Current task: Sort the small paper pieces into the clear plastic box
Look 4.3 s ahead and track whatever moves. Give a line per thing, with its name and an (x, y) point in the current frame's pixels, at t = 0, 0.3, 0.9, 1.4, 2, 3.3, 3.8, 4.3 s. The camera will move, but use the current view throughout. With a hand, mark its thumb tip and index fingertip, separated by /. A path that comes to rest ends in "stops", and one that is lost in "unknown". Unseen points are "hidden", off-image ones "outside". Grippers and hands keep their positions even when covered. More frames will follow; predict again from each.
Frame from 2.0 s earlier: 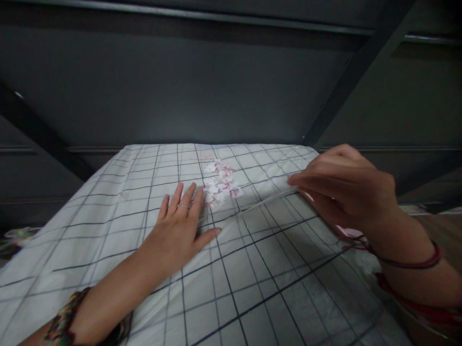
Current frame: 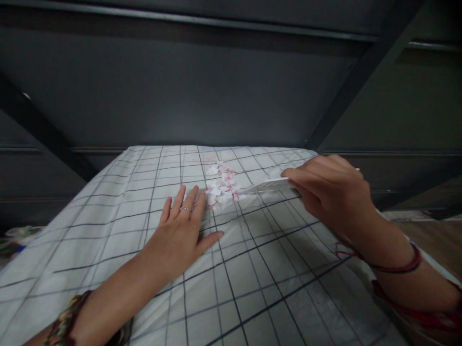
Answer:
white slotted plastic scraper: (271, 185) (269, 186) (277, 206) (278, 198) (273, 198) (291, 207) (269, 208) (284, 201)
left hand: (219, 230)/(203, 194) (219, 230)/(203, 194) (218, 229)/(209, 195) (216, 229)/(229, 208) (216, 228)/(226, 210) (218, 228)/(225, 210) (216, 229)/(222, 218) (215, 227)/(218, 226)
right hand: (298, 179)/(283, 184) (300, 180)/(279, 185) (307, 191)/(292, 196) (313, 187)/(294, 193) (305, 185)/(288, 191) (317, 190)/(306, 195) (298, 196)/(282, 202) (316, 186)/(298, 192)

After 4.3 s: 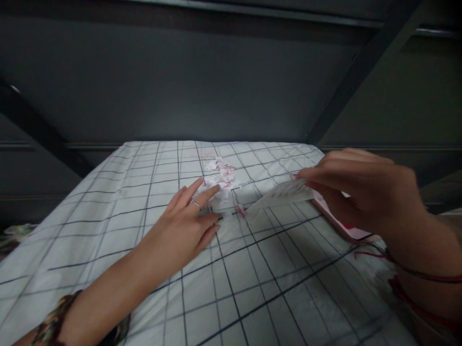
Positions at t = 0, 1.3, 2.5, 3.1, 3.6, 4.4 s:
white slotted plastic scraper: (284, 196) (294, 171) (277, 201) (279, 190) (282, 186) (272, 192)
left hand: (213, 223)/(217, 222) (216, 219)/(220, 209) (215, 217)/(218, 211) (231, 216)/(236, 209) (236, 201)/(232, 203) (233, 209)/(233, 214)
right hand: (317, 180)/(298, 186) (317, 161)/(306, 164) (306, 185)/(285, 188) (315, 178)/(294, 182) (320, 174)/(294, 177) (309, 180)/(284, 184)

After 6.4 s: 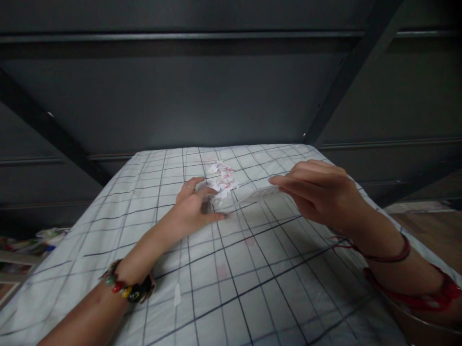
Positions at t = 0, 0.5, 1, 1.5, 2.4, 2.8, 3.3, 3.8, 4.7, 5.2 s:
white slotted plastic scraper: (260, 194) (249, 206) (181, 320) (188, 244) (241, 192) (262, 196) (262, 211) (244, 201) (256, 198) (242, 232)
left hand: (225, 216)/(218, 196) (202, 229)/(196, 185) (184, 244)/(185, 190) (176, 246)/(180, 193) (193, 240)/(185, 191) (193, 243)/(183, 191) (193, 242)/(183, 191) (192, 241)/(183, 191) (193, 241)/(177, 193) (176, 288)/(165, 227)
right hand: (290, 184)/(270, 188) (278, 195)/(260, 201) (232, 306)/(219, 301) (209, 223)/(200, 227) (257, 181)/(253, 185) (287, 191)/(276, 192) (290, 198)/(279, 205) (270, 187)/(259, 195) (278, 184)/(264, 186) (282, 229)/(266, 235)

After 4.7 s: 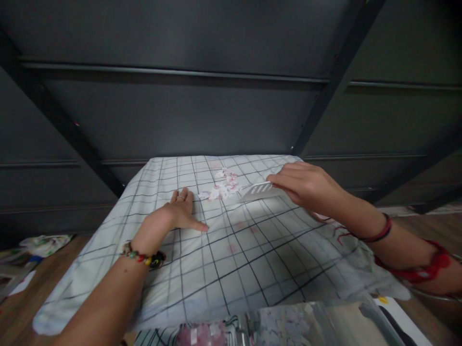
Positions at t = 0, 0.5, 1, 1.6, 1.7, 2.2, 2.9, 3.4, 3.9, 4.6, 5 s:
white slotted plastic scraper: (260, 192) (252, 214) (249, 235) (243, 256) (248, 238) (224, 296) (224, 343) (253, 178) (245, 181) (260, 184) (261, 185)
small pink paper scrap: (253, 230) (253, 230) (253, 230) (229, 272) (229, 276) (218, 306) hidden hidden hidden hidden hidden
left hand: (207, 231)/(190, 193) (197, 267)/(182, 221) (193, 277)/(176, 226) (185, 294)/(173, 234) (183, 301)/(172, 236) (176, 311)/(173, 237) (178, 310)/(174, 236) (210, 209)/(190, 182) (216, 215)/(203, 182) (216, 214)/(210, 180) unknown
right hand: (275, 182)/(265, 184) (280, 210)/(269, 216) (286, 228)/(269, 233) (277, 252)/(262, 255) (279, 244)/(265, 247) (259, 295)/(246, 296) (264, 333)/(256, 330) (268, 166)/(255, 165) (260, 174)/(248, 176) (273, 172)/(265, 179) (275, 173)/(266, 180)

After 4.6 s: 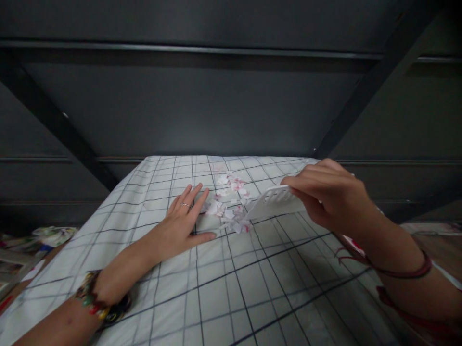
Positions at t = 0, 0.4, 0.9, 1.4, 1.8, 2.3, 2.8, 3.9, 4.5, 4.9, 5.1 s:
white slotted plastic scraper: (276, 202) (279, 206) (279, 213) (279, 221) (276, 225) (276, 236) (277, 245) hidden hidden (301, 250) (284, 239)
right hand: (298, 187)/(283, 195) (301, 190)/(287, 199) (299, 194)/(290, 207) (298, 200)/(287, 211) (295, 204)/(284, 214) (292, 213)/(281, 223) (293, 219)/(283, 232) unknown

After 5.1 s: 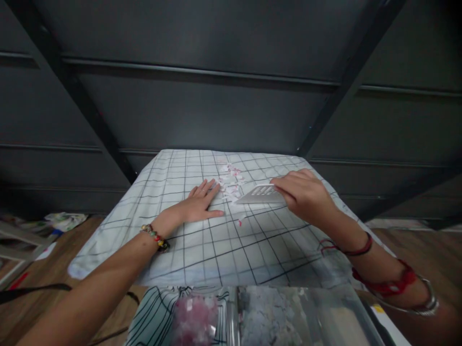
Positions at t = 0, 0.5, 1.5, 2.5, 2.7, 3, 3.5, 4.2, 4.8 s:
left hand: (225, 214)/(219, 186) (222, 215)/(220, 187) (222, 217)/(223, 189) (223, 218)/(227, 199) (223, 218)/(227, 200) (223, 218)/(226, 200) (223, 217)/(227, 200) (223, 217)/(226, 200) (222, 217)/(225, 194)
right hand: (279, 184)/(270, 188) (281, 180)/(273, 186) (279, 187)/(266, 191) (286, 191)/(271, 195) (286, 188)/(273, 193) (277, 187)/(265, 190) (287, 187)/(272, 190) (282, 189)/(270, 192) (281, 184)/(271, 184)

